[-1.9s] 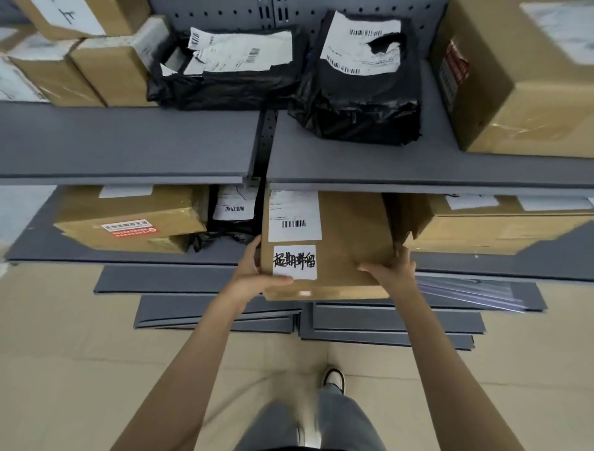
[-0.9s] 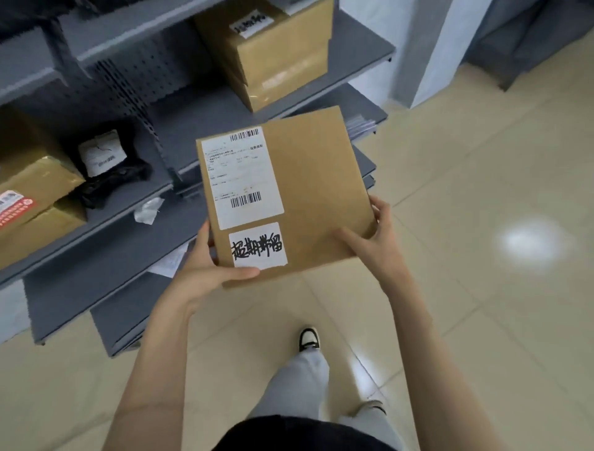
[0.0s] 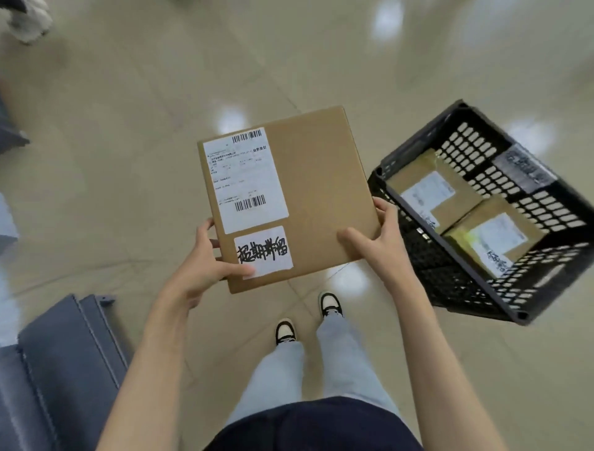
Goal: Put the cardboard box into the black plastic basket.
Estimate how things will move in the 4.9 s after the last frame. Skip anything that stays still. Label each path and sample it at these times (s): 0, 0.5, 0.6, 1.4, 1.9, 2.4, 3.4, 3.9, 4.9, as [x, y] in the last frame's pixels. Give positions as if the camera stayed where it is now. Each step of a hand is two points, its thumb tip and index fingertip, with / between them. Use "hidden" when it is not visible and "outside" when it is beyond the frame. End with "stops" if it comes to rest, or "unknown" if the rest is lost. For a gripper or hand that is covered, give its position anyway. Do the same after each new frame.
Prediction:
cardboard box with two white labels along its left side: [290, 197] [494, 213] [513, 207] [458, 173] [455, 171] [463, 168] [470, 200] stops
left hand: [255, 274]/[221, 217] [397, 241]/[400, 182] [415, 230]/[421, 174] [403, 177]/[411, 155] [402, 180]/[414, 159] [417, 179]/[427, 151] [271, 267]/[208, 228] outside outside
right hand: [342, 229]/[368, 196] [497, 269]/[532, 264] [512, 265]/[543, 264] [456, 206]/[473, 215] [447, 208]/[465, 215] [456, 197]/[485, 204] [355, 226]/[371, 184] outside outside

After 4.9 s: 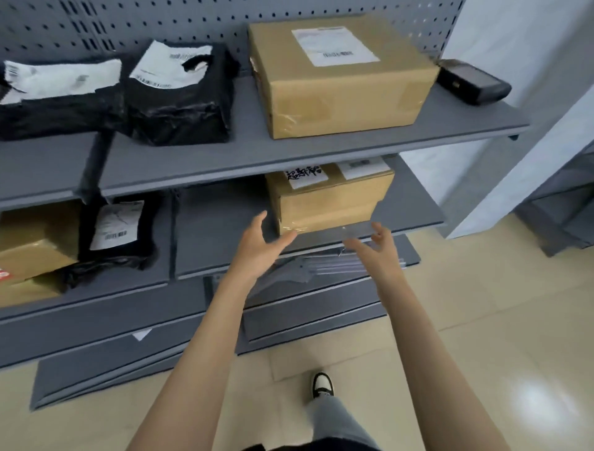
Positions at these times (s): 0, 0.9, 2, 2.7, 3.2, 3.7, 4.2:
cardboard box with side-by-side handwritten and shipping labels: [329, 184] [338, 196] [491, 441] hidden hidden hidden hidden
left hand: [295, 228]/[264, 208] [307, 213]/[275, 192] outside/[423, 348] unknown
right hand: [346, 236]/[370, 220] [364, 186]/[384, 178] outside unknown

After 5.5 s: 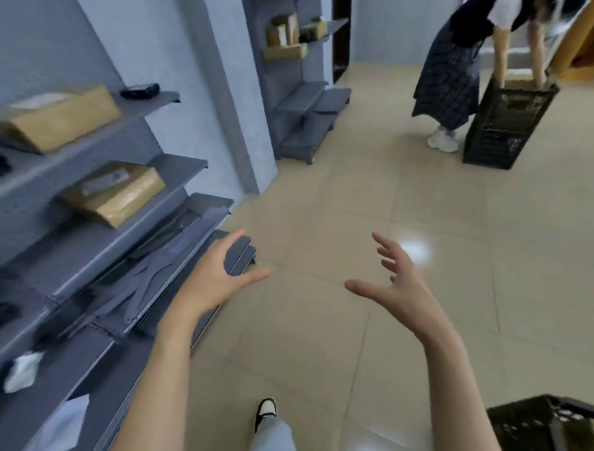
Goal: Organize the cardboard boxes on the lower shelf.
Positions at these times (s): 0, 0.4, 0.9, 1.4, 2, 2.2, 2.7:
cardboard box with a diagonal shipping label: [113, 192] [113, 192] [113, 192] [130, 194] [127, 196] [114, 207] [114, 206]
left hand: [269, 272]/[249, 225] [146, 224]/[129, 204] [113, 208]/[84, 211] [116, 192]/[97, 207] [106, 204]/[78, 207] [98, 220]/[69, 228] [101, 212]/[76, 224]
right hand: [346, 283]/[370, 230] [196, 218]/[208, 184] [150, 187]/[161, 169] [140, 176]/[149, 162] [147, 184]/[150, 173] [137, 194]/[143, 184] [132, 192]/[140, 182]

